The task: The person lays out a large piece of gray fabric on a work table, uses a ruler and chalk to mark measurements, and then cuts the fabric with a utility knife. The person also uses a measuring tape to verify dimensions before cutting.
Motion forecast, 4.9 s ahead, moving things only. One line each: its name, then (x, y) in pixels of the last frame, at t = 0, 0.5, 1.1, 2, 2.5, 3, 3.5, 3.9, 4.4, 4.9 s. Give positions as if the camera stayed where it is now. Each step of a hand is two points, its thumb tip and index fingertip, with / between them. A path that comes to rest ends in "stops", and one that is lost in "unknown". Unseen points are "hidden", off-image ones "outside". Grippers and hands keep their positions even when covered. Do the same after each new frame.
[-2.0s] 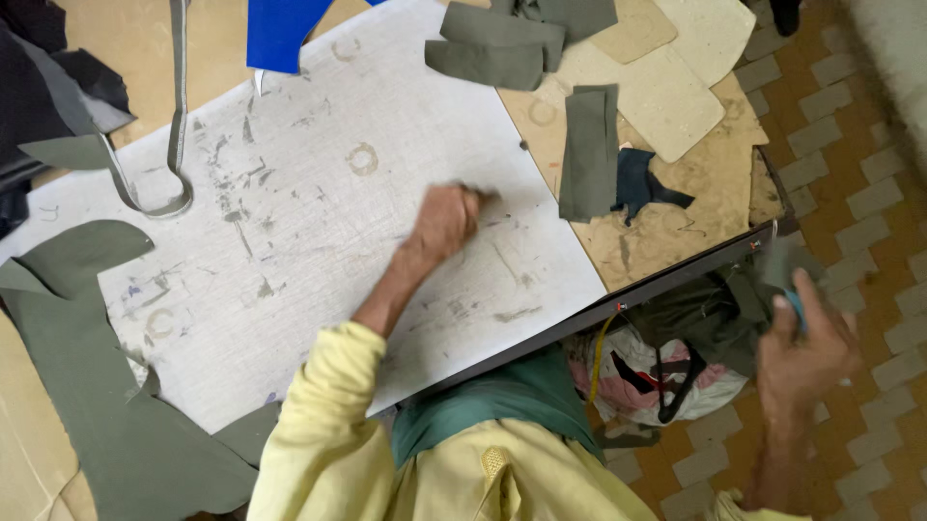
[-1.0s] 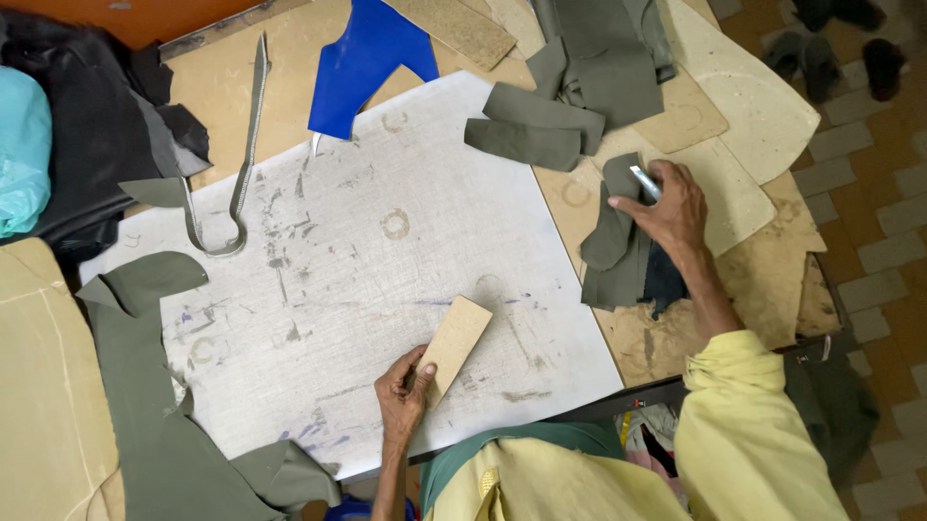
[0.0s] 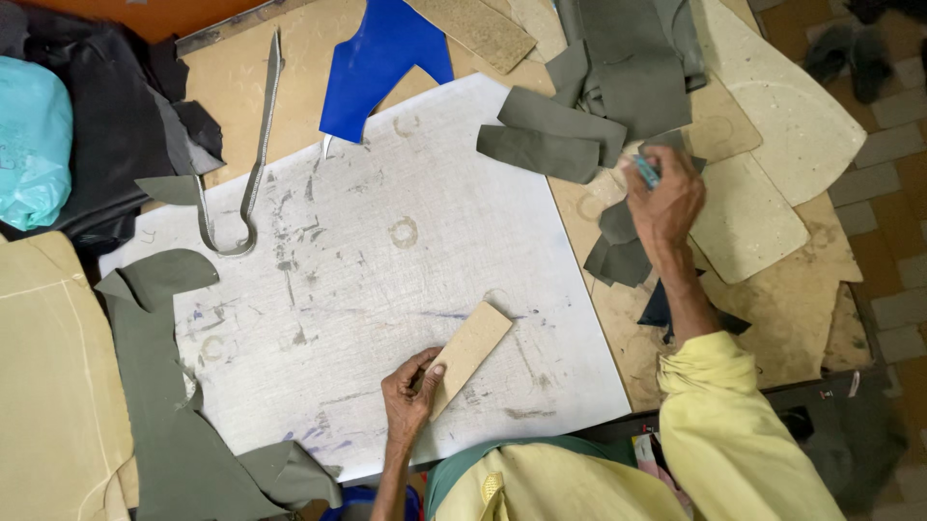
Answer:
light blue utility knife: (645, 171) (619, 141) (694, 146) (637, 154) (726, 208) (667, 193) (709, 132) (673, 50) (701, 285) hidden
short cardboard template: (468, 356) (464, 352) (463, 348) (467, 343) (471, 341) (467, 340) (468, 337) (465, 335) (536, 311) (457, 363)
rectangular gray fabric cutout: (632, 239) (621, 238) (621, 238) (621, 238) (621, 238) (613, 240) (631, 155) hidden hidden hidden
small rounded gray fabric cutout: (626, 217) (610, 211) (590, 204) (590, 204) (590, 204) (585, 211) (605, 146) hidden hidden hidden
oblong gray fabric cutout: (537, 153) (554, 139) (623, 200) (615, 222) (615, 222) (620, 219) (631, 134) hidden hidden hidden
oblong gray fabric cutout: (563, 120) (563, 120) (563, 120) (620, 127) (660, 192) (640, 175) (651, 105) (591, 36) (591, 36) hidden
left hand: (442, 367)/(436, 351) (444, 367)/(438, 350) (443, 364)/(437, 347) (445, 365)/(439, 349) (446, 361)/(440, 345) (444, 361)/(438, 346) (446, 362)/(440, 347) (445, 364)/(439, 350) (515, 333)/(520, 301) (472, 389)/(455, 356)
right hand: (625, 161)/(644, 152) (601, 150)/(627, 141) (681, 170)/(692, 138) (639, 115)/(649, 122) (690, 202)/(730, 196) (634, 199)/(685, 185) (667, 130)/(680, 123) (650, 75)/(659, 59) (697, 294)/(715, 275) (563, 353)/(580, 329)

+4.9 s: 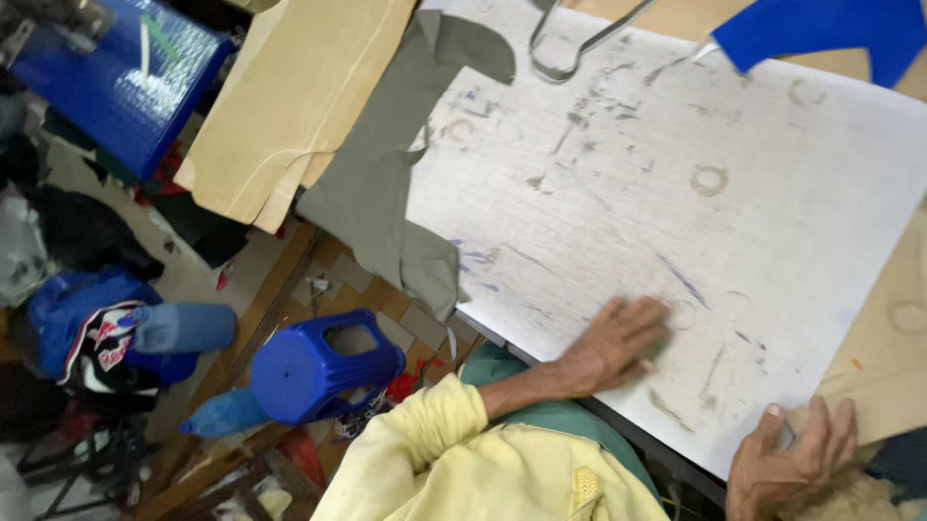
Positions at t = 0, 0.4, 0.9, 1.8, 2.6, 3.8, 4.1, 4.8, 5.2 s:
large gray fabric piece: (374, 162) (372, 145) (381, 153) (397, 185) (277, 253) (521, 230) (518, 228) (447, 339) (530, 240)
left hand: (653, 365)/(669, 329) (403, 220)/(388, 194) (445, 292)/(452, 289) (346, 231)/(346, 225) (217, 174)/(224, 169) (430, 123)/(432, 116) (422, 128)/(415, 111) (186, 110)/(193, 121) (384, 100)/(373, 90)
right hand: (775, 416)/(808, 412) (544, 317)/(557, 295) (480, 258)/(470, 245) (399, 307)/(397, 288) (398, 292)/(417, 237) (689, 280)/(706, 277) (678, 277)/(689, 280) (738, 440)/(729, 450) (712, 286)/(738, 286)

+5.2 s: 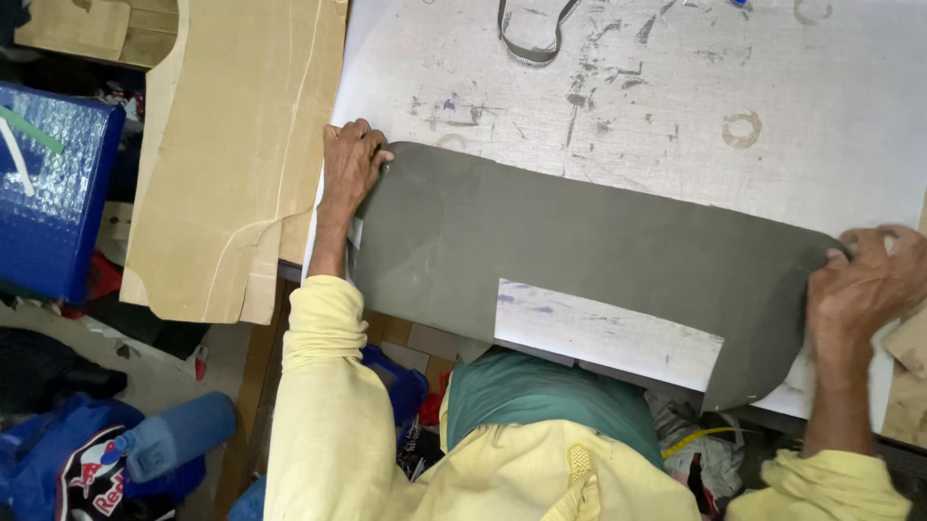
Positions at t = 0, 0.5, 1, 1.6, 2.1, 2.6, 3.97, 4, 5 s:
short cardboard template: (910, 342) (910, 342) (910, 342) (910, 342) outside outside stops
long cardboard ruler template: hidden hidden hidden hidden outside outside (728, 282) (727, 273) (740, 221)
large gray fabric piece: (579, 243) (574, 249) (546, 254) (549, 270) stops
left hand: (395, 150)/(380, 143) (370, 150)/(358, 144) (447, 204)/(443, 166) (692, 294)/(703, 242) (810, 317)/(817, 263) (799, 311)/(812, 258) (554, 258)/(520, 236) (553, 254)/(524, 231) (575, 240)/(579, 225)
right hand: (825, 245)/(853, 237) (655, 229)/(725, 218) (410, 215)/(415, 169) (776, 300)/(834, 278) outside outside (791, 311)/(791, 295) (797, 308)/(801, 291) (820, 298)/(833, 286)

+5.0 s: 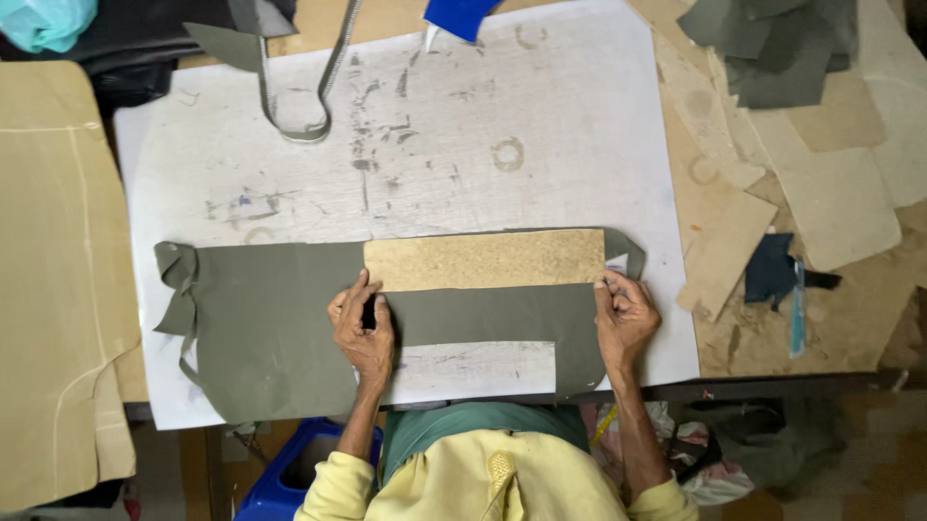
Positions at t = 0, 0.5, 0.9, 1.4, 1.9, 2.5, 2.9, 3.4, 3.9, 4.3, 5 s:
light blue utility knife: (797, 311) (797, 311) (796, 281) (825, 286) (548, 251) (437, 235) (680, 237) (711, 290) (692, 338) (609, 260) (605, 351)
long cardboard ruler template: (484, 259) (480, 262) (491, 262) (478, 270) (454, 274) (458, 265) (469, 273) (497, 275) (497, 275) (487, 273) (477, 275)
thin gray fabric trimming: hidden hidden hidden hidden hidden hidden hidden (486, 237) (514, 224) (506, 218) (506, 218)
left hand: (380, 301)/(378, 286) (376, 301)/(373, 288) (389, 298)/(383, 284) (391, 300)/(374, 255) (391, 299)/(384, 266) (457, 316)/(442, 288) (462, 319)/(446, 287) (498, 238)/(499, 235) (504, 252)/(512, 218) (573, 289)/(584, 264) (569, 282)/(588, 257)
right hand: (598, 286)/(603, 272) (601, 294)/(607, 279) (792, 301)/(796, 285) (815, 308)/(825, 296) (548, 260)/(537, 243) (394, 250)/(376, 237) (641, 233)/(620, 229) (707, 293)/(713, 282) (693, 316)/(699, 303) (612, 265)/(618, 256) (610, 370)/(609, 350)

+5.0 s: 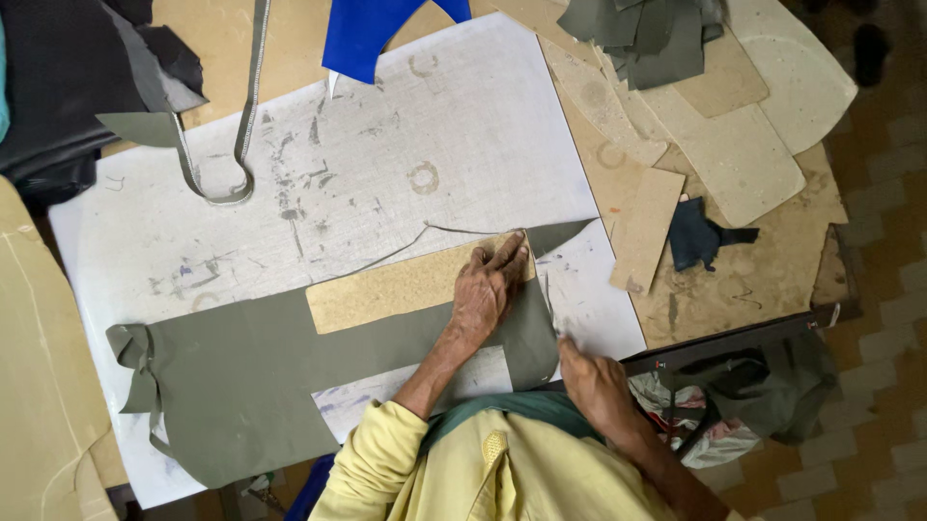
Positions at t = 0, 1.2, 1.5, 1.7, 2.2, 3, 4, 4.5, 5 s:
light blue utility knife: (562, 336) (764, 393) (698, 338) (667, 328) (444, 270) (385, 244) (518, 266) (453, 277) (389, 288)
long cardboard ruler template: (420, 282) (436, 266) (436, 266) (449, 266) (450, 257) (459, 259) (454, 274) (401, 296) (345, 320)
large gray fabric piece: (345, 355) (345, 355) (345, 355) (345, 355) (345, 355) (345, 355) (345, 355) (385, 334) (341, 318)
thin gray fabric trimming: (427, 226) (233, 213) (249, 211) (249, 211) (249, 211) (249, 211) (246, 279) (277, 275) (277, 275)
left hand: (510, 275)/(524, 248) (122, 208)/(117, 201) (290, 266)/(277, 247) (343, 296)/(336, 287) (353, 307)/(329, 291) (362, 310)/(349, 285) (216, 278)/(184, 261) (299, 362)/(276, 330) (127, 341)/(117, 328)
right hand: (565, 354)/(563, 335) (739, 398)/(764, 385) (680, 344)/(699, 336) (653, 329)/(668, 321) (467, 277)/(434, 267) (351, 262)/(331, 254) (512, 303)/(507, 247) unknown

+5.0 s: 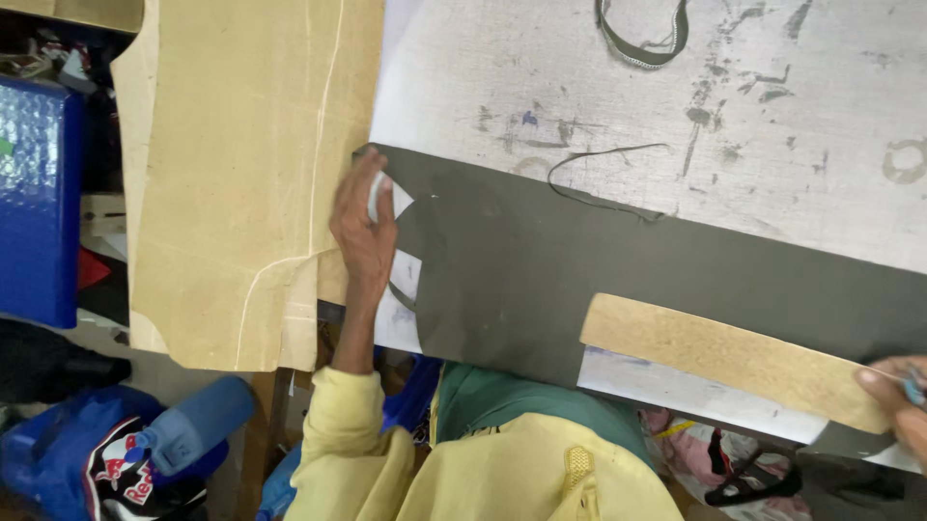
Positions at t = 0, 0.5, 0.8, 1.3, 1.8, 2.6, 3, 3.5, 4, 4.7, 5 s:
light blue utility knife: (743, 278) (665, 256) (661, 219) (699, 302) (713, 307) (726, 319) (714, 317) (717, 320) (533, 188) (511, 169) (635, 222)
long cardboard ruler template: (596, 264) (527, 263) (530, 262) (528, 264) (554, 254) (564, 251) (546, 253) (555, 253) (562, 231) (573, 229) (549, 230)
large gray fabric piece: (637, 275) (632, 320) stops
thin gray fabric trimming: (553, 174) (553, 174) (553, 174) (634, 175) stops
left hand: (386, 188)/(381, 167) (433, 239)/(425, 211) (438, 271)/(429, 222) (423, 260)/(416, 223) (444, 247)/(436, 215) (447, 230)/(431, 211) (438, 236)/(427, 217) (437, 235)/(433, 221) (487, 226)/(453, 194) (512, 231)/(438, 180) (511, 228)/(433, 181)

